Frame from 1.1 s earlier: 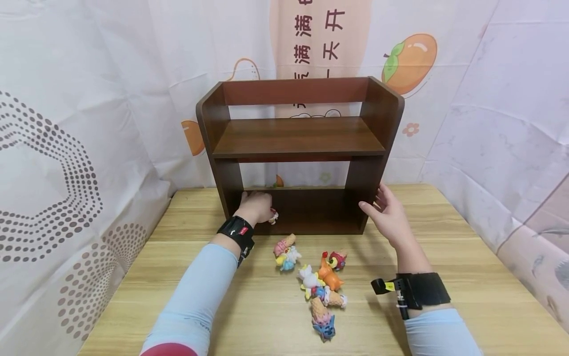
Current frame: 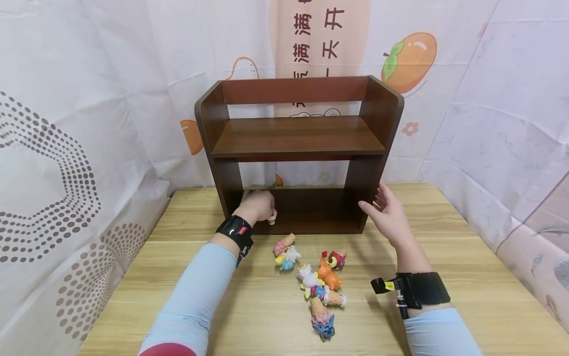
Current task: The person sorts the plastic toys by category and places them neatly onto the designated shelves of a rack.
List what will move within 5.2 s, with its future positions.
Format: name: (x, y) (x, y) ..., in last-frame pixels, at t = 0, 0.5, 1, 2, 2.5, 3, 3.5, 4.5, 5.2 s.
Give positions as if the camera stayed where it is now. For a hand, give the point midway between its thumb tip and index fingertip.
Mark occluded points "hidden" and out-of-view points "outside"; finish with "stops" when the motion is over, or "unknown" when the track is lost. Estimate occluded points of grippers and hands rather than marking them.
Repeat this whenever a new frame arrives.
left hand: (275, 214) (274, 214) (273, 213) (271, 214) (271, 214) (271, 213) (278, 204) (283, 222) (298, 250)

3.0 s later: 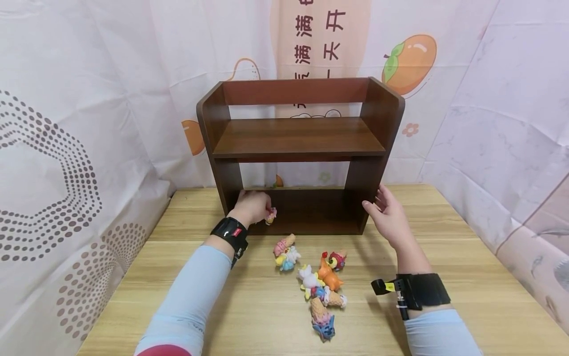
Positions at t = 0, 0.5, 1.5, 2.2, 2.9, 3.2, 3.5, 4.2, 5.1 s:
left hand: (272, 214) (279, 205) (284, 222) (299, 250) (315, 285) (320, 293) (321, 302) (328, 321) (325, 323)

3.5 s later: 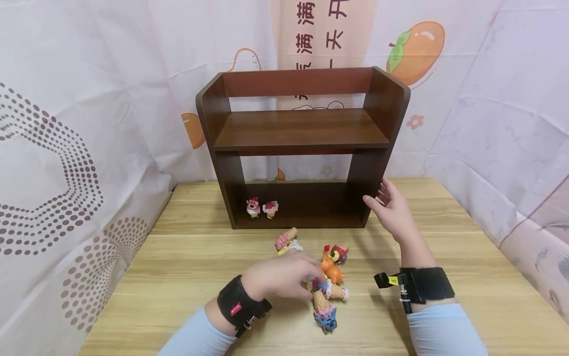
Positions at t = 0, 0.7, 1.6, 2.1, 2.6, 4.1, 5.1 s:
blue and pink ice cream figurine: (325, 312) (324, 313) (324, 313) (324, 313) (324, 312) (310, 261) (282, 279)
left hand: (322, 295) (330, 314) (327, 315) (324, 314) (320, 309) (310, 265) (279, 280)

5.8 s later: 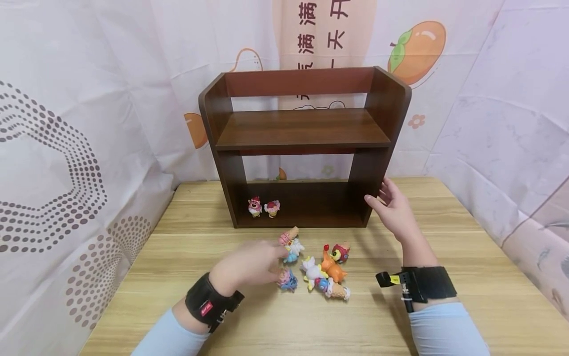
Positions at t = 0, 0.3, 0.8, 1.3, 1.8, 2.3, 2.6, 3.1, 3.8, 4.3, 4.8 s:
blue and pink ice cream figurine: (284, 280) (284, 280) (289, 282) (286, 279) (283, 274) (279, 259) (278, 254) (278, 241) (278, 212) (282, 202) (287, 197)
left hand: (286, 272) (292, 283) (293, 286) (290, 283) (288, 280) (291, 263) (289, 257) (286, 241) (286, 214) (290, 201) (296, 195)

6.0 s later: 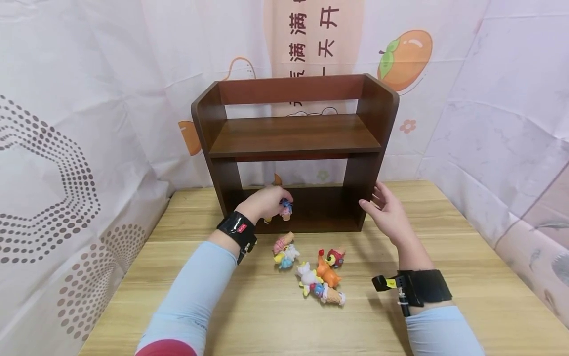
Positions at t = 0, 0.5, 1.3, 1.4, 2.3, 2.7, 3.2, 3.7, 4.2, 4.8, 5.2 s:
left hand: (294, 206) (294, 209) (292, 209) (291, 209) (291, 206) (287, 200) (286, 195) (287, 201) (287, 215) (286, 224) (285, 229)

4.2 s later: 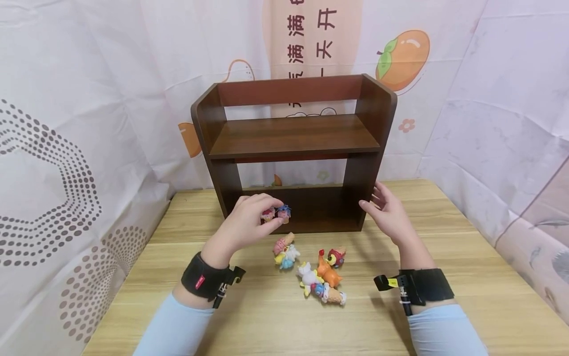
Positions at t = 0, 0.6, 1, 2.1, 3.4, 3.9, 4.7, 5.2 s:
pink ice cream figurine: (284, 242) (284, 242) (284, 242) (284, 242) (285, 241) (284, 241) (282, 236) (281, 231)
left hand: (288, 215) (286, 224) (285, 229) (286, 242) (284, 247) (285, 243) (286, 237) (287, 230)

